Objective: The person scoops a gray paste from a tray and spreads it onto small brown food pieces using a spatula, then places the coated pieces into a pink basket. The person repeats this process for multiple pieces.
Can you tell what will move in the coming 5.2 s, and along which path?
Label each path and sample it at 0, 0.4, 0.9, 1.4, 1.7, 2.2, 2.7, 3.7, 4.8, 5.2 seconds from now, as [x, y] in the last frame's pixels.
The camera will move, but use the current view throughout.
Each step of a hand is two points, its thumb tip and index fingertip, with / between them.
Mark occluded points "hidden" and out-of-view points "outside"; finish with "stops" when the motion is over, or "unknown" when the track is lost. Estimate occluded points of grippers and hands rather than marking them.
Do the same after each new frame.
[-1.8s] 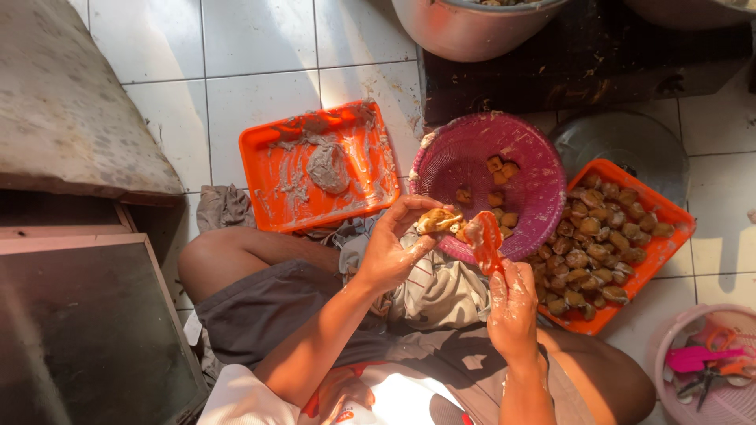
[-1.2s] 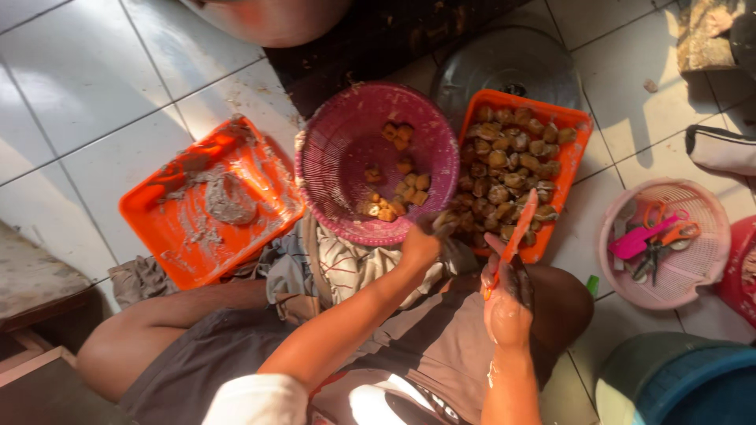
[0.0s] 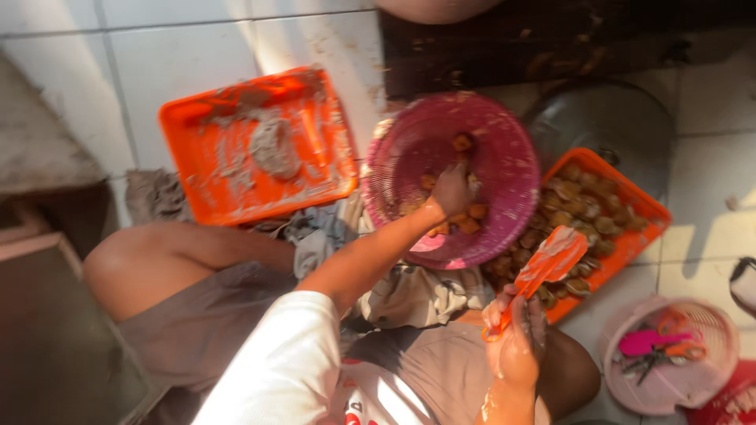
orange spatula: [534, 276] [344, 199] [288, 178] [242, 155] [269, 158] [325, 194] [341, 229] [322, 253] [614, 388] [582, 362]
brown fried tofu piece: hidden [259, 203] [182, 225] [204, 216] [243, 202] [273, 197] [276, 230] [223, 276] [541, 274] hidden
left hand: [474, 182]/[463, 166] [256, 200]/[260, 197] [182, 222]/[178, 221] [209, 216]/[197, 209] [244, 206]/[228, 199] [259, 204]/[271, 200] [259, 261]/[274, 204] [235, 274]/[212, 260] [539, 283]/[547, 246] [439, 187]/[446, 159]
right hand: [521, 297]/[511, 285] [348, 229]/[344, 220] [293, 184]/[286, 186] [254, 170]/[250, 182] [250, 205]/[264, 192] [330, 223]/[320, 225] [355, 251]/[356, 237] [347, 283]/[341, 270] [607, 414]/[591, 392] [575, 388]/[549, 377]

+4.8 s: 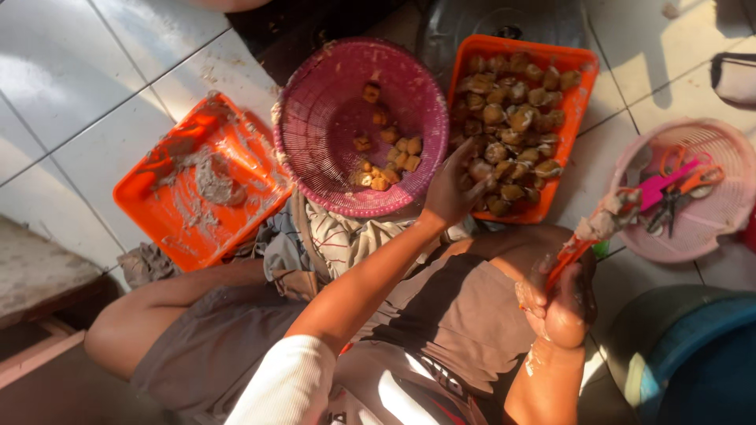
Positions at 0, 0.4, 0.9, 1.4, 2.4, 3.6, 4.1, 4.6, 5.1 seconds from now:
orange spatula: [581, 242] [543, 233] [503, 236] [407, 172] [355, 200] [356, 207] [311, 233] [460, 226] [612, 256]
brown fried tofu piece: hidden hidden hidden [367, 195] [300, 196] [256, 226] [231, 249] [395, 213] [505, 204]
left hand: [484, 182]/[470, 143] [375, 148]/[367, 120] [396, 143]/[387, 119] [366, 201]/[363, 192] [289, 191]/[294, 190] [262, 239]/[232, 217] [241, 257]/[214, 241] [397, 229]/[389, 201] [505, 211]/[505, 185]
right hand: [583, 271]/[563, 258] [544, 261]/[521, 264] [487, 260]/[482, 275] [367, 224]/[378, 200] [365, 214]/[349, 231] [363, 227]/[364, 219] [336, 251]/[320, 245] [474, 240]/[445, 265] [609, 273]/[570, 283]

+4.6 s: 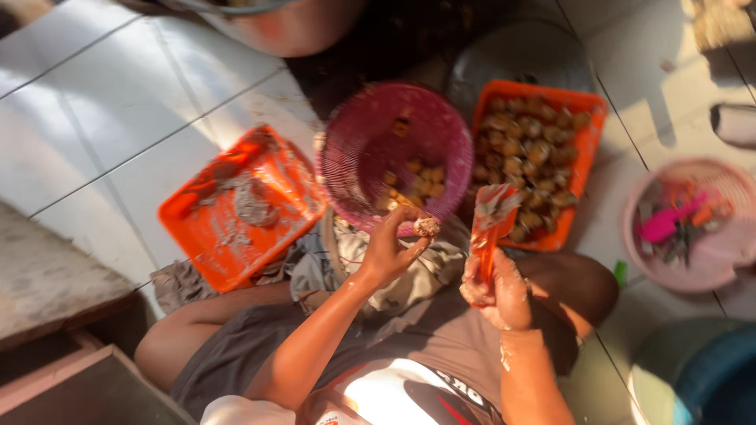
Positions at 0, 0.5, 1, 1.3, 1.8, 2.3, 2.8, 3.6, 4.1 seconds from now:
orange spatula: [488, 238] [631, 270] [591, 240] [570, 234] [419, 198] [302, 220] [268, 237] [229, 233] [258, 201]
brown fried tofu piece: [426, 226] [522, 227] hidden hidden hidden hidden hidden hidden hidden
brown fried tofu piece: hidden hidden hidden hidden [383, 212] [294, 256] [262, 292] [226, 269] [259, 251]
left hand: [428, 241]/[421, 214] [522, 233]/[522, 209] [409, 186]/[405, 170] [423, 194]/[413, 180] [387, 230]/[375, 217] [289, 258]/[290, 246] [261, 295]/[254, 286] [229, 270]/[215, 265] [239, 260]/[247, 247]
right hand: [501, 252]/[474, 275] [629, 286]/[592, 296] [595, 260]/[563, 277] [576, 252]/[545, 271] [400, 234]/[408, 228] [303, 253]/[308, 252] [279, 237]/[284, 243] [238, 256]/[244, 253] [266, 235]/[266, 238]

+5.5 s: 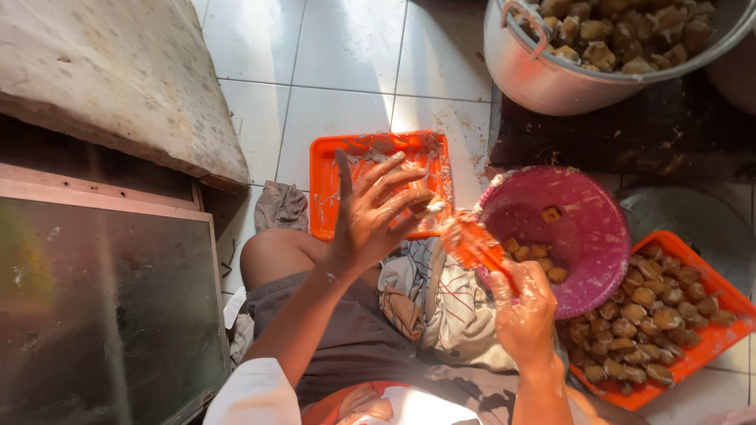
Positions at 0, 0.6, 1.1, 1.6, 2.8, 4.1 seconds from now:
orange spatula: [482, 251] [453, 264] [680, 399] outside [619, 292] [605, 305]
brown fried tofu piece: [426, 208] [453, 242] [545, 336] hidden hidden hidden
brown fried tofu piece: hidden hidden hidden hidden [552, 291] [572, 290]
left hand: [425, 211]/[425, 197] [461, 248]/[464, 230] [539, 330]/[541, 327] [573, 299]/[586, 284] [551, 291]/[558, 289] [559, 313]/[570, 275]
right hand: [493, 271]/[498, 260] [468, 288]/[446, 291] [671, 421]/[628, 397] outside [566, 308]/[567, 302] [607, 331]/[608, 321]

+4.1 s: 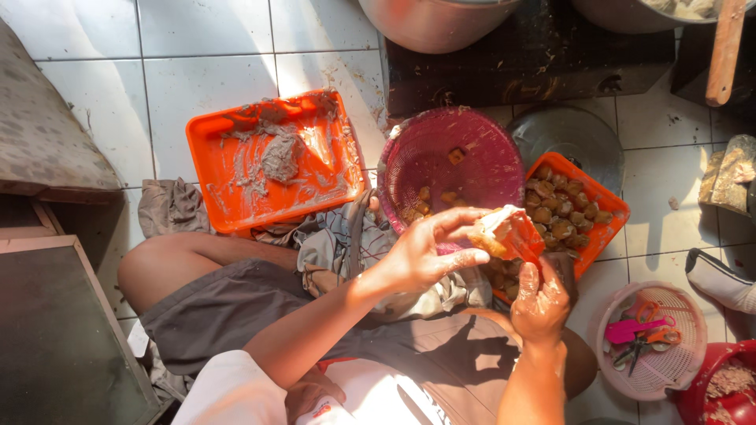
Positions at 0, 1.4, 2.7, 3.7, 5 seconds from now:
orange spatula: [524, 242] [585, 305] [617, 331] [373, 192] [288, 144]
brown fried tofu piece: [490, 235] [505, 263] hidden hidden hidden
brown fried tofu piece: hidden hidden hidden [332, 203] [274, 208]
left hand: [480, 261]/[487, 220] [509, 275]/[512, 250] [442, 234]/[458, 206] [330, 199]/[330, 194] [262, 202]/[273, 206]
right hand: [528, 266]/[529, 256] [583, 323]/[557, 316] [614, 350]/[583, 340] [375, 214]/[371, 216] [300, 157]/[295, 166]

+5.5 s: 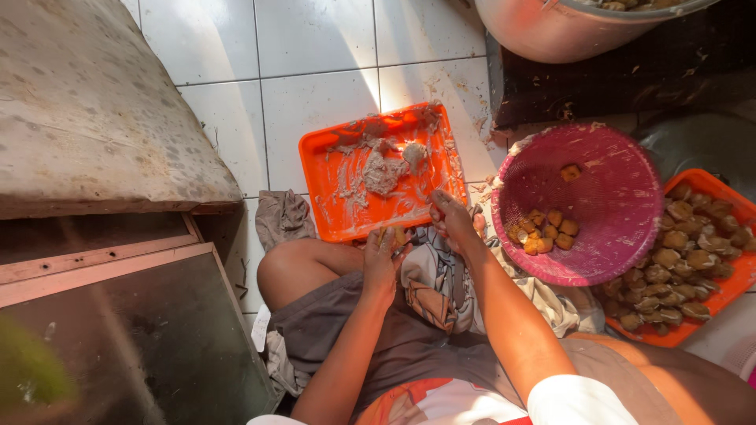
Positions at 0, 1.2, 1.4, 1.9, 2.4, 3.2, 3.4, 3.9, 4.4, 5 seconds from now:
orange spatula: [423, 179] [512, 229] [520, 240] [554, 242] [546, 254] [640, 277] [733, 341] outside [749, 345] [662, 255]
brown fried tofu piece: [396, 237] [477, 205] [490, 213] [518, 243] [494, 225] [566, 242] [595, 290] hidden hidden hidden
left hand: [388, 231]/[393, 233] [476, 206]/[475, 197] [487, 223]/[484, 196] [506, 270]/[503, 218] [511, 235]/[499, 213] [572, 265]/[569, 238] [604, 298]/[600, 283] [588, 248]/[601, 228] [555, 227]/[563, 206] [607, 284]/[613, 269]
right hand: [434, 194]/[430, 203] [529, 251]/[515, 261] [541, 261]/[527, 254] [565, 263]/[567, 249] [569, 276]/[573, 264] [651, 306]/[621, 311] [730, 361]/[698, 361] outside/[723, 412] [740, 374]/[709, 370] [622, 281]/[621, 275]

